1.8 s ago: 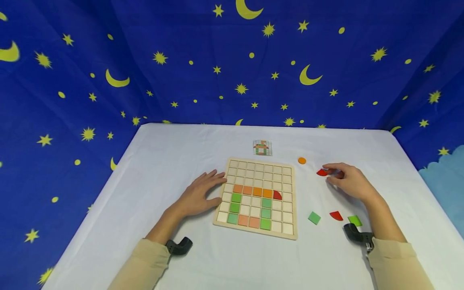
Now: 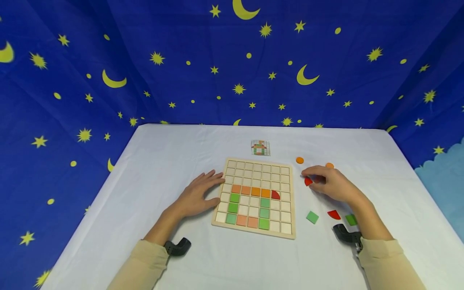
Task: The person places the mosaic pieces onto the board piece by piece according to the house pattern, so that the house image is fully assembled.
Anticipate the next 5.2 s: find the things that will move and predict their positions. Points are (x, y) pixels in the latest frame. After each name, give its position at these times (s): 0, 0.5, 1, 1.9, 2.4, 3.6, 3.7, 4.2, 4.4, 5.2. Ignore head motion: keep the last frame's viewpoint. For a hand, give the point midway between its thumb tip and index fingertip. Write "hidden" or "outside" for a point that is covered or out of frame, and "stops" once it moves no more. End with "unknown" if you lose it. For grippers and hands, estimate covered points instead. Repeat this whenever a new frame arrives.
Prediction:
red quarter-circle tile: (308, 181) (310, 182) (307, 181) (306, 184) (305, 183) (284, 180) (282, 180) (275, 179) (272, 179) (260, 179)
right hand: (305, 181) (308, 183) (307, 183) (305, 185) (304, 185) (283, 181) (281, 181) (273, 181) (271, 180) (257, 181)

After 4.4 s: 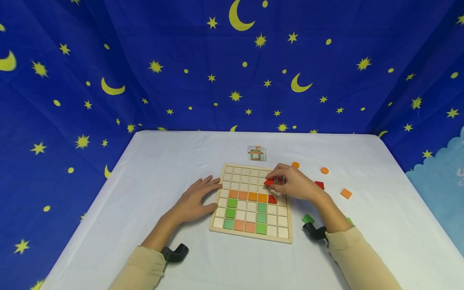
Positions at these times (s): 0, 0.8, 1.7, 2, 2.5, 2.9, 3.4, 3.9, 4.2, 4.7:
red quarter-circle tile: (268, 183) (256, 183) (244, 183) (239, 184) (231, 187) (226, 189) (225, 191) stops
right hand: (267, 184) (254, 185) (243, 185) (237, 186) (229, 188) (224, 189) (222, 192) (222, 194) (223, 193) (233, 189)

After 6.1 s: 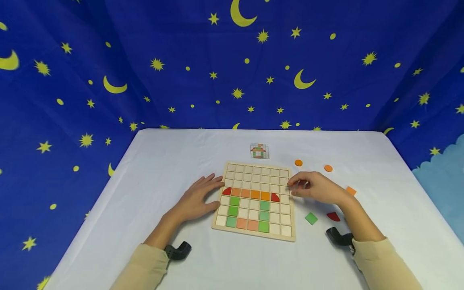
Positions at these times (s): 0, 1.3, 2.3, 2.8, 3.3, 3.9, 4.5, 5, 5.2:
mint green square tile: (311, 218) (309, 209) (304, 201) (297, 194) (288, 190) (276, 181) (267, 181) (258, 179) (255, 179)
right hand: (289, 191) (305, 208) (301, 203) (295, 195) (286, 190) (273, 181) (264, 182) (256, 180) (252, 181)

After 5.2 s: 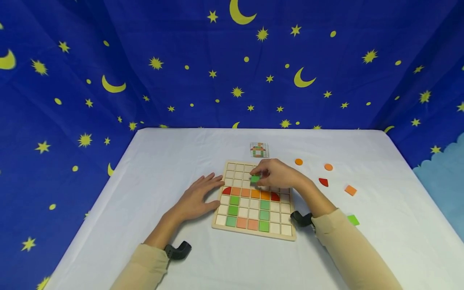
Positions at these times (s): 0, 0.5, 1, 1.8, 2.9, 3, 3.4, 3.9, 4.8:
right hand: (252, 180) (245, 182) (243, 183) (245, 181) (272, 175) (276, 175) (290, 174) (308, 171) (317, 180)

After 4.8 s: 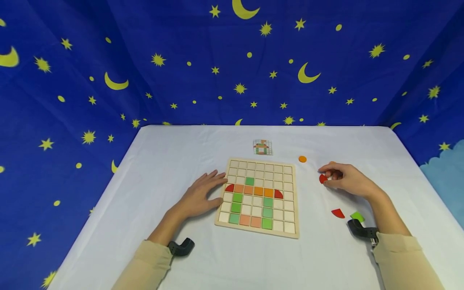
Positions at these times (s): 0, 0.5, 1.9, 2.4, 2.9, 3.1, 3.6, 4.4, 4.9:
red quarter-circle tile: (323, 178) (323, 180) (310, 179) (300, 179) (288, 179) (284, 179) (278, 178) (271, 177) (262, 176)
right hand: (321, 178) (323, 179) (310, 180) (298, 180) (287, 180) (282, 180) (277, 179) (268, 179) (259, 178)

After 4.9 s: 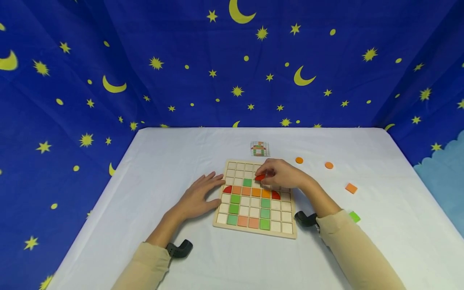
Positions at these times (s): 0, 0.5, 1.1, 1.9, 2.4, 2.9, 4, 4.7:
red quarter-circle tile: (260, 177) (252, 178) (247, 179) (239, 181) stops
right hand: (257, 179) (249, 180) (243, 182) (235, 183) (235, 182) (237, 181) (288, 190) (318, 198)

